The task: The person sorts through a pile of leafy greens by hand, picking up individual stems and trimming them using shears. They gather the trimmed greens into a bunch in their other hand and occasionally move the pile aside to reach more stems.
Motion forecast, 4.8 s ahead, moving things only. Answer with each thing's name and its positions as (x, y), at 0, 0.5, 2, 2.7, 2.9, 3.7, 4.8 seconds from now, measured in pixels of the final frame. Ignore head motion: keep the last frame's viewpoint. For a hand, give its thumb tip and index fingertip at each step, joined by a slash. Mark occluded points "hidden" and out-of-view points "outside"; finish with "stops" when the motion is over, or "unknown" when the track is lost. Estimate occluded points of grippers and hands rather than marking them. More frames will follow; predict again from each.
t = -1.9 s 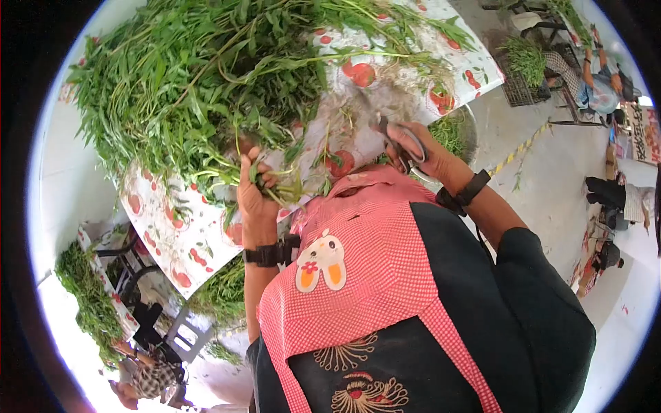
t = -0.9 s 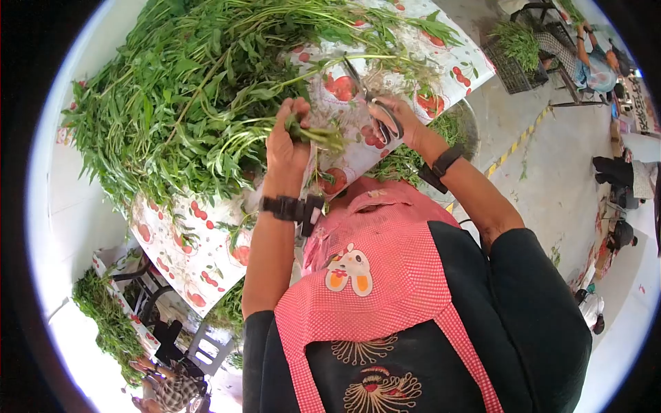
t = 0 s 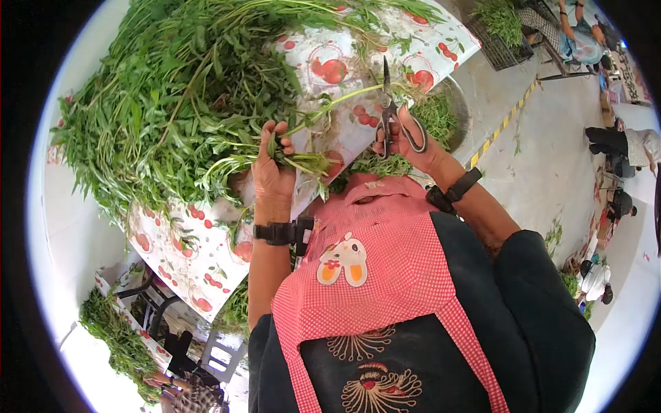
metal shears: (389, 106) (369, 159) (326, 152) (296, 201) (295, 204) (364, 81) (370, 74)
bunch of trimmed leafy greens: (260, 155) (244, 202) (231, 250) (233, 276) (240, 270) (211, 268) (211, 244)
long pale green leafy stem: (308, 121) (276, 182) (228, 212) (234, 214) (238, 207) (254, 188) hidden
left hand: (262, 132)/(272, 124) (249, 178)/(260, 169) (245, 245)/(249, 237) (270, 280)/(268, 273) (276, 277)/(275, 268) (226, 251)/(226, 246) (228, 238)/(222, 226)
right hand: (403, 105)/(378, 122) (374, 171)/(360, 167) (329, 170)/(322, 164) (304, 217)/(288, 207) (298, 223)/(282, 210) (374, 98)/(369, 75) (272, 216)/(253, 221)

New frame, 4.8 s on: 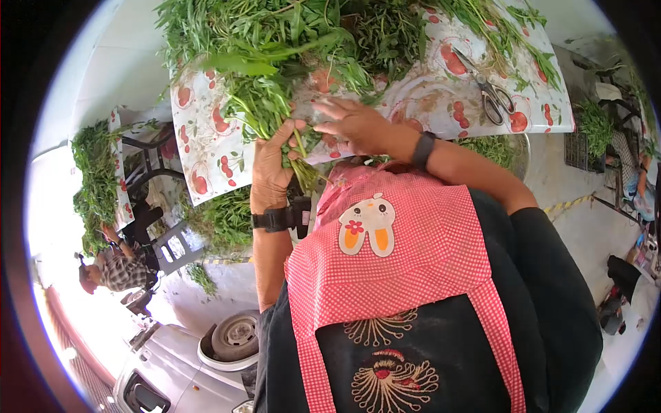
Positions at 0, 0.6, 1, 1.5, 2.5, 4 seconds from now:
bunch of trimmed leafy greens: (268, 119) (285, 118) (291, 108) (247, 122) (258, 123) (263, 124)
thin stem with sparse leaves: hidden hidden hidden hidden (381, 73) (406, 83)
left hand: (290, 122)/(291, 111) (297, 112)/(313, 109) (295, 106)/(315, 100) (256, 112)/(268, 115) (282, 114)/(289, 126) (284, 114)/(292, 126)
right hand: (337, 136)/(318, 127) (327, 138)/(328, 136) (331, 150)/(336, 145) (355, 170)/(336, 153) (405, 97)/(405, 92) (438, 81)/(439, 62)

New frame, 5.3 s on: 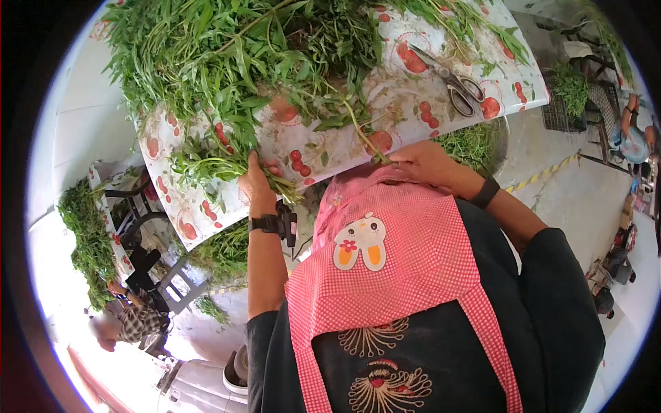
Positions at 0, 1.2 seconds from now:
bunch of trimmed leafy greens: (232, 165) (254, 174)
thin stem with sparse leaves: (358, 128) (311, 161)
left hand: (254, 152)/(262, 162) (263, 161)/(270, 151)
right hand: (393, 173)/(389, 163) (346, 154)/(341, 146)

